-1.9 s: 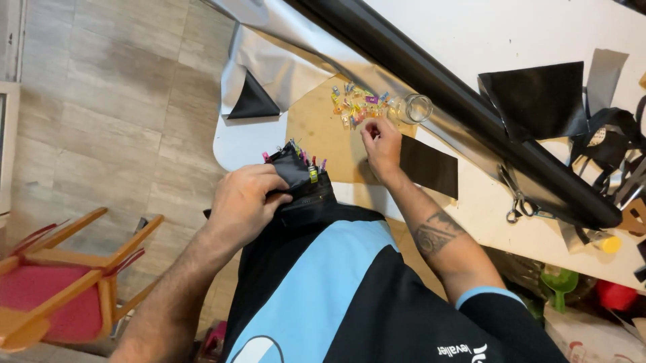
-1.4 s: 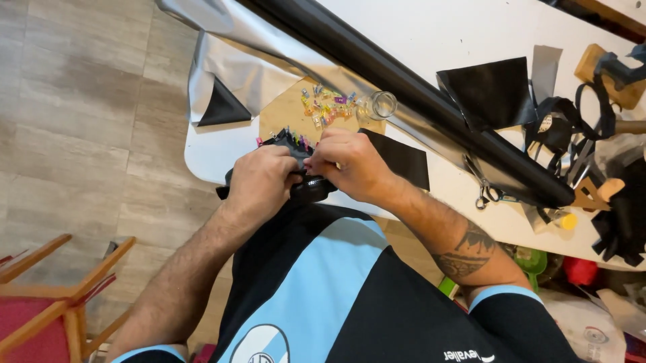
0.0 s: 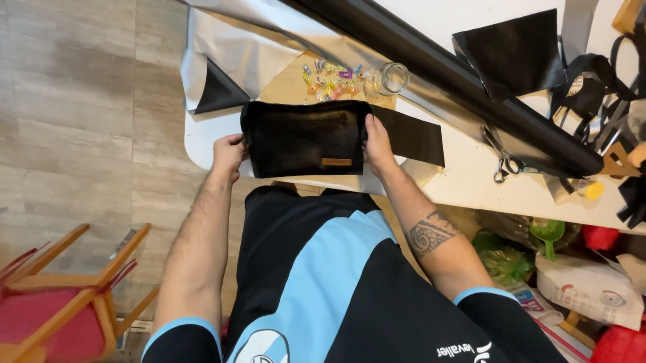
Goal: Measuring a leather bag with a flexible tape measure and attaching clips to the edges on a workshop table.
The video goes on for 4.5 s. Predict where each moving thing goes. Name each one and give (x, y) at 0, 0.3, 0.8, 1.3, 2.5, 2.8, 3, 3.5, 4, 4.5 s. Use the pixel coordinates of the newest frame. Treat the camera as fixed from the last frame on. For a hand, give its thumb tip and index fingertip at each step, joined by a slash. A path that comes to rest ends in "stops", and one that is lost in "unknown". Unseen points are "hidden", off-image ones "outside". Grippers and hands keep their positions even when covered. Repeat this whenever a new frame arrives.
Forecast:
left hand: (252, 137)/(252, 134) (236, 147)/(235, 128) (243, 131)/(238, 122) (256, 114)/(259, 107) (256, 106)/(256, 103) (261, 110)/(264, 103) (245, 108)/(248, 100) (248, 156)/(249, 134) (251, 151)/(250, 137) (257, 142)/(251, 134)
right hand: (365, 112)/(362, 111) (376, 122)/(373, 121) (370, 119)/(371, 117) (352, 109)/(360, 88) (366, 111)/(367, 108) (367, 113)/(368, 109) (374, 112)/(376, 108) (369, 145)/(375, 138) (379, 140)/(376, 138) (379, 138)/(375, 138)

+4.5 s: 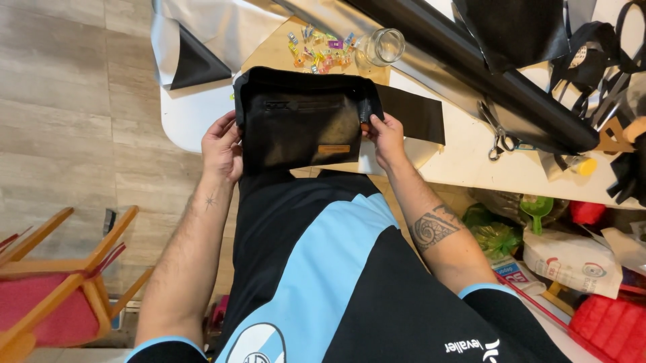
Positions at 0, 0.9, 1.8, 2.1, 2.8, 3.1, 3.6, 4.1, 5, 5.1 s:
black leather bag: (304, 119) (299, 118) (289, 106) (290, 109) (291, 111) (288, 110) (299, 114) stops
left hand: (241, 122)/(234, 113) (231, 116)/(229, 114) (241, 121)/(229, 110) (219, 123)/(223, 111) (232, 122)/(221, 110) (229, 120)/(216, 108) (224, 183)/(220, 194) (322, 209)/(317, 207) (372, 181)/(367, 175) (375, 175)/(373, 169)
right hand: (371, 116)/(368, 116) (373, 106)/(367, 112) (347, 108)/(357, 90) (354, 115)/(354, 103) (349, 124)/(354, 113) (346, 124)/(353, 116) (383, 181)/(383, 178) (441, 205)/(440, 203) (457, 201)/(456, 197) (456, 200)/(454, 197)

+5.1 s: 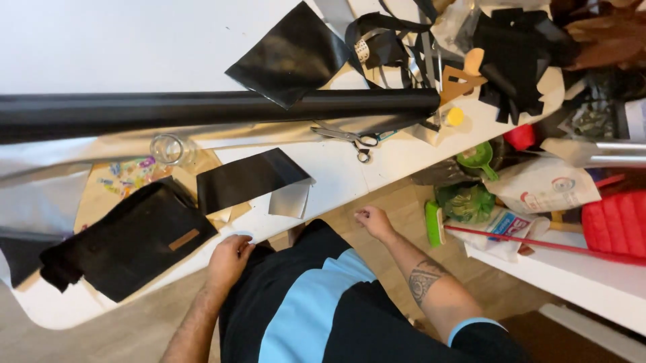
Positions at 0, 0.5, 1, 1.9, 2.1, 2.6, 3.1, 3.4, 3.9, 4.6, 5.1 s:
pink tape measure: hidden hidden hidden hidden hidden (370, 165) (252, 251) (242, 246) (251, 230) (250, 223) (242, 238)
black rectangular leather strip: (250, 179) (259, 179) (273, 180) (288, 177) stops
small silver-backed leather scrap: (290, 200) (290, 200) (310, 193) (330, 189) stops
left hand: (252, 244)/(250, 238) (249, 208)/(250, 173) (295, 197)/(289, 175) (298, 231)/(291, 216) (291, 241)/(287, 229) (304, 227)/(294, 215) (254, 257)/(246, 241) (239, 248)/(236, 240) (251, 232)/(247, 229) (259, 241)/(256, 236) (258, 259)/(247, 252)
right hand: (356, 216)/(356, 212) (351, 227)/(353, 224) (394, 172)/(391, 170) (464, 84)/(469, 82) (476, 87)/(487, 91) (370, 172)/(367, 159) (255, 258)/(249, 245) (238, 260)/(236, 253) (245, 214)/(240, 213) (229, 183)/(223, 185) (221, 192)/(216, 193)

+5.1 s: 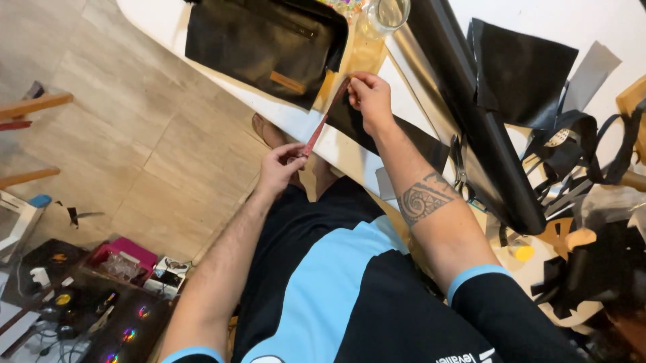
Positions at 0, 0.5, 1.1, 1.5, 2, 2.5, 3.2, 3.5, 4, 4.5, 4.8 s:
black leather bag: (262, 45) (262, 45) (261, 39) (258, 35) (247, 60) (240, 59) (238, 26) (239, 25) (237, 14) stops
pink tape measure: (318, 131) (314, 123) (321, 76) (331, 76) (315, 79) (312, 84) (313, 53) (313, 49) (310, 48) (301, 55) (298, 54)
pink-red sewing clip: hidden hidden hidden hidden (342, 52) (335, 51) (330, 31) (328, 29) (325, 11) (319, 10) (316, 13)
left hand: (306, 159)/(305, 144) (300, 150)/(302, 143) (326, 70)/(316, 77) (329, 45)/(326, 54) (315, 41)/(310, 42) (319, 22)/(306, 44) (318, 12)/(298, 19) (318, 12)/(294, 20) (319, 5)/(307, 12) (296, 28)/(299, 26) (300, 39)/(299, 24)
right hand: (353, 81)/(349, 77) (333, 76)/(331, 77) (324, 69)/(332, 74) (332, 77)/(325, 70) (325, 73)/(325, 71) (320, 76)/(320, 73) (325, 48)/(325, 49) (328, 49)/(326, 47) (319, 41)/(323, 43) stops

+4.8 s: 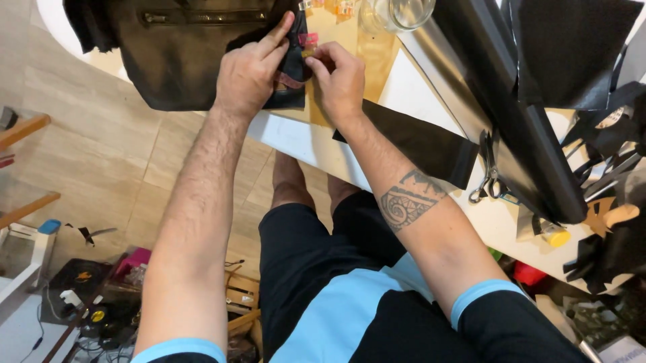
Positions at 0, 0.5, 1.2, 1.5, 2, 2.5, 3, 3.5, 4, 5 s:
black leather bag: (202, 45) (196, 52) (197, 58) stops
pink tape measure: (290, 79) (287, 80) (290, 78) (291, 78) (299, 92) (299, 96) (300, 95) (299, 84) (298, 81) (295, 92)
left hand: (290, 59)/(286, 42) (304, 69)/(293, 42) (300, 64)/(292, 41) (299, 63)/(291, 38) (296, 104)/(293, 100) (289, 111)/(295, 102) (299, 120)/(296, 118) (298, 109)/(303, 97) (297, 107)/(301, 94) (295, 111)/(296, 113)
right hand: (310, 59)/(314, 60) (301, 50)/(302, 55) (308, 72)/(301, 57) (308, 78)/(299, 53) (310, 81)/(298, 51) (312, 80)/(298, 52) (305, 79)/(299, 52) (305, 76)/(299, 52) (302, 76)/(298, 55) (295, 90)/(297, 57)

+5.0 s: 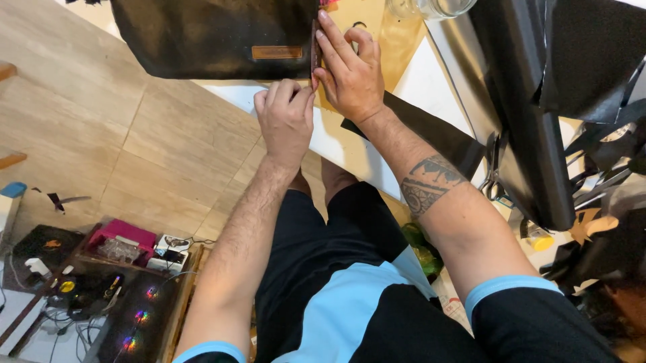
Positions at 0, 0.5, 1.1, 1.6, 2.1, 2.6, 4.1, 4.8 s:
black leather bag: (212, 25) (212, 25) (212, 25) (212, 25) (212, 25) (212, 25) (255, 51) (257, 60)
pink tape measure: (314, 71) (309, 89) (280, 90) (263, 99) (239, 96) (209, 88) (271, 116) (259, 115)
left hand: (310, 92)/(312, 94) (283, 104)/(280, 107) (231, 103)/(218, 107) (223, 122)/(227, 108) (194, 118)/(178, 103) (156, 112)/(129, 88) (226, 112)/(214, 113) (205, 120)/(189, 113)
right hand: (315, 69)/(320, 31) (313, 67)/(319, 30) (313, 69)/(320, 30) (315, 67)/(319, 31) (313, 69)/(319, 34) (315, 70)/(321, 35) (363, 64)/(353, 33) (351, 62)/(349, 33)

